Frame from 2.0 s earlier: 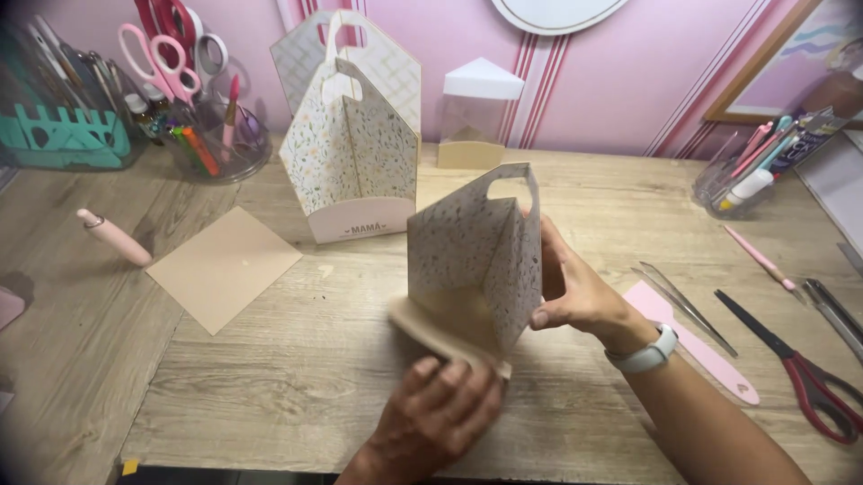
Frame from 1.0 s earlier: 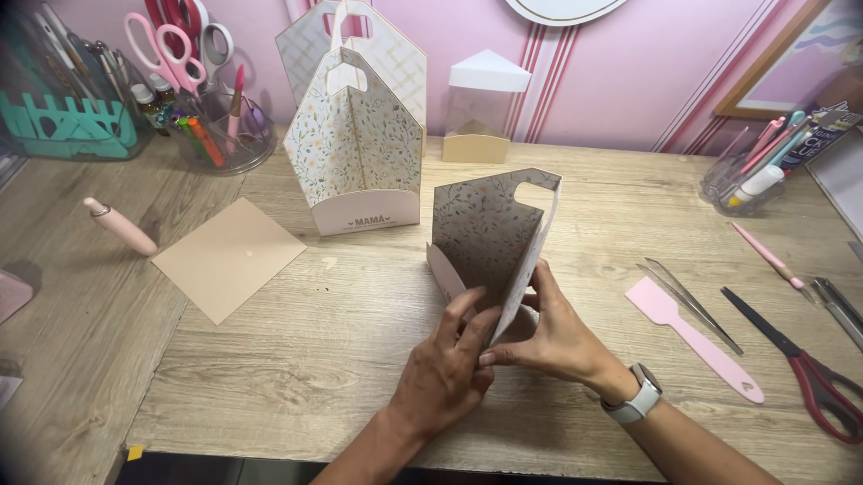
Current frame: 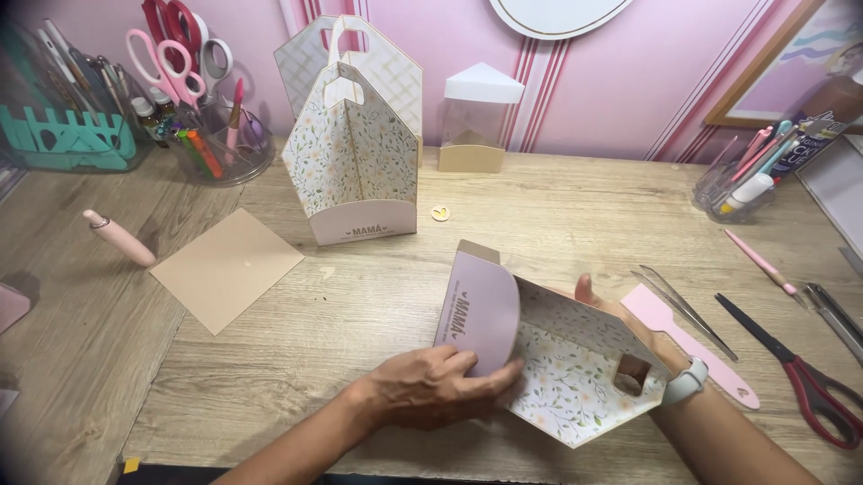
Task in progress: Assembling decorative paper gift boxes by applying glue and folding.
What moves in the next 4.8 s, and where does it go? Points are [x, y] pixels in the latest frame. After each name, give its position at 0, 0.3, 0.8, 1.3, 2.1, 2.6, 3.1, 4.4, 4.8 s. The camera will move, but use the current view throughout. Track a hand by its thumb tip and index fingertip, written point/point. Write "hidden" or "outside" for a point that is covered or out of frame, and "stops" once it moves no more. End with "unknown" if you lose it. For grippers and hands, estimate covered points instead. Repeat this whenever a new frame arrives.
floral paper box section with pink MAMÁ panel: [542, 350] [546, 356] [530, 360] [529, 362] [534, 368] [535, 366] [532, 361] [526, 347] [528, 347]
left hand: [475, 382]/[518, 378] [463, 372]/[467, 340] [454, 378]/[447, 301] [442, 373]/[493, 282] [440, 365]/[525, 279] [436, 376]/[522, 280] [433, 363]/[522, 280] [440, 381]/[519, 281] [439, 381]/[518, 282]
right hand: [641, 277]/[562, 281] [606, 300]/[522, 305] [574, 344]/[520, 317] [559, 341]/[509, 297] [552, 337]/[510, 309] [554, 312]/[521, 312] [546, 459]/[533, 415] [469, 459]/[467, 390] [474, 449]/[463, 373]

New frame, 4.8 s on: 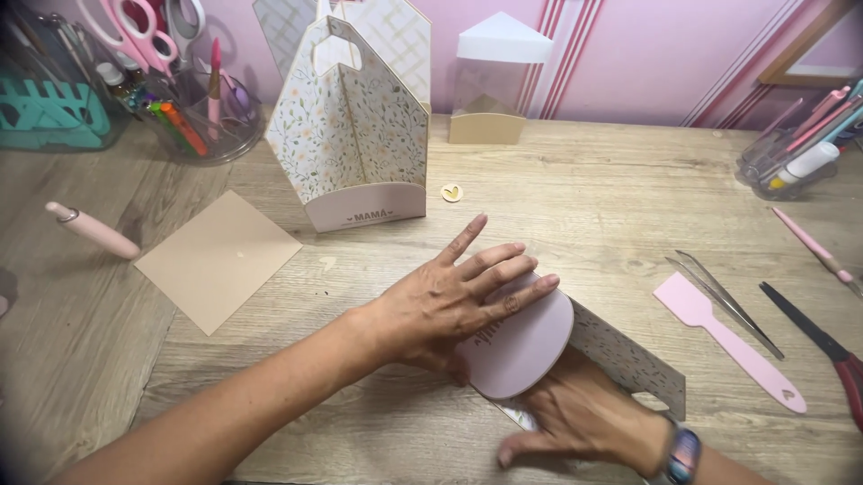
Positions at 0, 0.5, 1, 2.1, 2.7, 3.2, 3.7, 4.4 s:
floral paper box section with pink MAMÁ panel: [556, 348] [555, 348] [556, 347] [554, 345] [555, 350] [556, 348] [557, 353] [572, 372]
left hand: [455, 380]/[549, 280] [443, 366]/[551, 283] [445, 364]/[552, 282] [447, 374]/[551, 280] [450, 368]/[553, 278] [453, 356]/[553, 278] [455, 351]/[555, 280] [543, 294]/[546, 301]
right hand: [495, 459]/[480, 370] outside/[490, 391] [488, 454]/[485, 352] [487, 454]/[499, 361] [524, 483]/[495, 392] [498, 454]/[493, 365] outside/[503, 397] [664, 359]/[667, 343]

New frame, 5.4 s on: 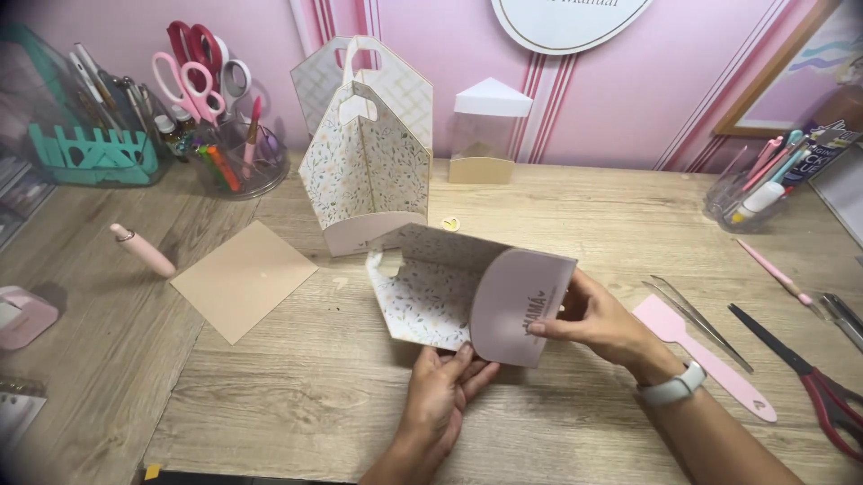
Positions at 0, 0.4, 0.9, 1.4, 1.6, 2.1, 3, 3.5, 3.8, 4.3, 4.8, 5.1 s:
floral paper box section with pink MAMÁ panel: [475, 296] [470, 321] [464, 331] [465, 330] [465, 329] [465, 328] [465, 324] stops
left hand: [468, 348]/[459, 349] [419, 406]/[418, 400] [468, 398]/[466, 378] [487, 373]/[494, 372] [487, 371]/[493, 376] [503, 369]/[516, 367] [521, 353]/[522, 353] [517, 349]/[517, 347] [495, 367]/[499, 378] [465, 376]/[508, 370] [498, 360]/[519, 358] [500, 358]/[521, 346]
right hand: [537, 328]/[535, 268] [536, 342]/[524, 284] [538, 364]/[544, 292] [545, 352]/[543, 327] [544, 351]/[550, 334] [538, 380]/[537, 355] [541, 381]/[529, 357] [525, 377]/[528, 353] [518, 364]/[529, 350] [528, 365]/[530, 351] [541, 364]/[540, 338] [541, 360]/[542, 330]

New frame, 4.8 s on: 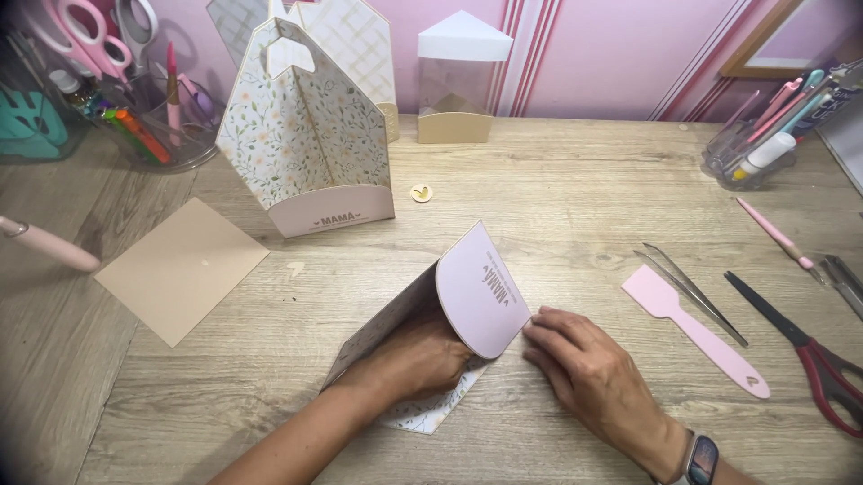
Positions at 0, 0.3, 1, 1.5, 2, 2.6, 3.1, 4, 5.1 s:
left hand: [479, 350]/[502, 344] [481, 348]/[504, 332] [478, 329]/[482, 325] [469, 330]/[472, 334] [461, 348]/[464, 361] [451, 370]/[491, 364] [472, 358]/[485, 352] [453, 364]/[489, 361] [458, 353]/[466, 365]
right hand: [526, 356]/[524, 328] [526, 352]/[527, 319] [525, 317]/[530, 299] [520, 315]/[528, 298] [520, 320]/[531, 301] [520, 332]/[532, 311] [520, 332]/[534, 316] [514, 335]/[536, 313] [514, 323]/[531, 302]

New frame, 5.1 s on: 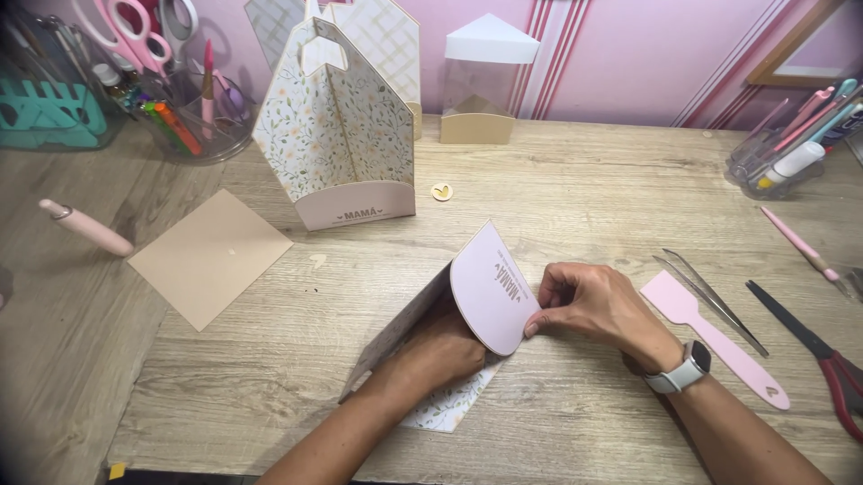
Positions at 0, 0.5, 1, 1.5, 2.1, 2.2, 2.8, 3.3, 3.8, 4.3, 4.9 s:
floral paper box section with pink MAMÁ panel: [450, 310] [450, 314] [447, 315] [424, 358] [534, 299] [533, 304] [533, 277] [519, 271] [584, 259] [514, 235] [511, 237]
floral paper box section with pink MAMÁ panel: [338, 132] [338, 132] [338, 132] [338, 132] [338, 132] [338, 132] [338, 132] [338, 132] [326, 146] [405, 232] [406, 234]
left hand: [468, 355]/[476, 367] [455, 364]/[493, 365] [458, 369]/[508, 359] [374, 391]/[322, 349] [449, 364]/[422, 311] [519, 425]/[423, 314] [437, 365]/[438, 349] [429, 359]/[419, 354] [279, 167]/[265, 164] [369, 224]/[370, 206] [378, 227]/[368, 186]
right hand: [525, 327]/[543, 307] [529, 337]/[548, 314] [532, 330]/[543, 318] [447, 365]/[412, 260] [567, 242]/[553, 231] [568, 247]/[553, 241] [547, 333]/[552, 336] [553, 342]/[571, 332] [639, 242]/[637, 208] [540, 209]/[542, 189] [531, 190]/[539, 150]

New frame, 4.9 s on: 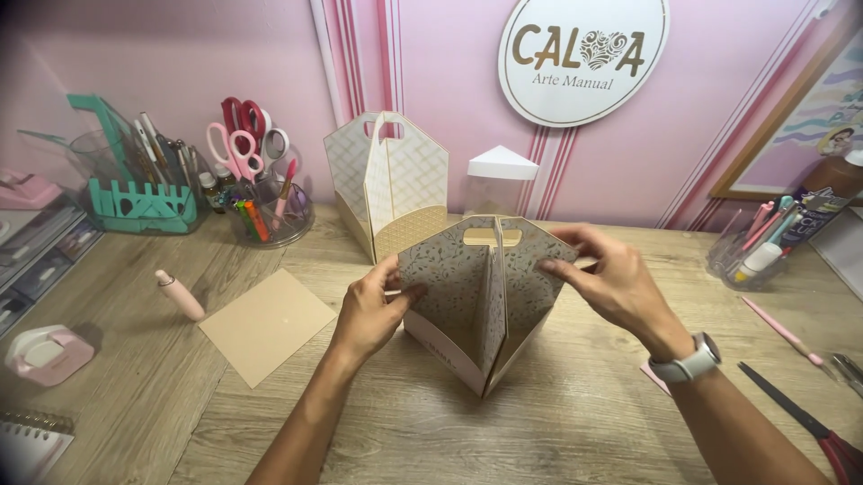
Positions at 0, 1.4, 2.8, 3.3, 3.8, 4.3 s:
floral paper box section with pink MAMÁ panel: [529, 299] [568, 311] [656, 344] [521, 384] [546, 395] [546, 385]
floral paper box section with pink MAMÁ panel: [445, 299] [467, 314] [392, 313] [419, 349] [456, 376] [460, 373]
lattice-patterned paper box section: [351, 182] [403, 248] [436, 264] [474, 271] [516, 290] [521, 283]
lattice-patterned paper box section: [410, 186] [410, 186] hidden [562, 303] [524, 293] [528, 287]
left hand: [422, 293]/[416, 262] [397, 235]/[396, 215] [387, 269]/[388, 244] [421, 307]/[412, 260] [458, 350]/[450, 322] [466, 349]/[449, 317]
right hand: [542, 266]/[546, 238] [519, 221]/[520, 190] [768, 63]/[721, 31] [548, 349]/[570, 299] [548, 391]/[556, 367] [546, 372]/[555, 362]

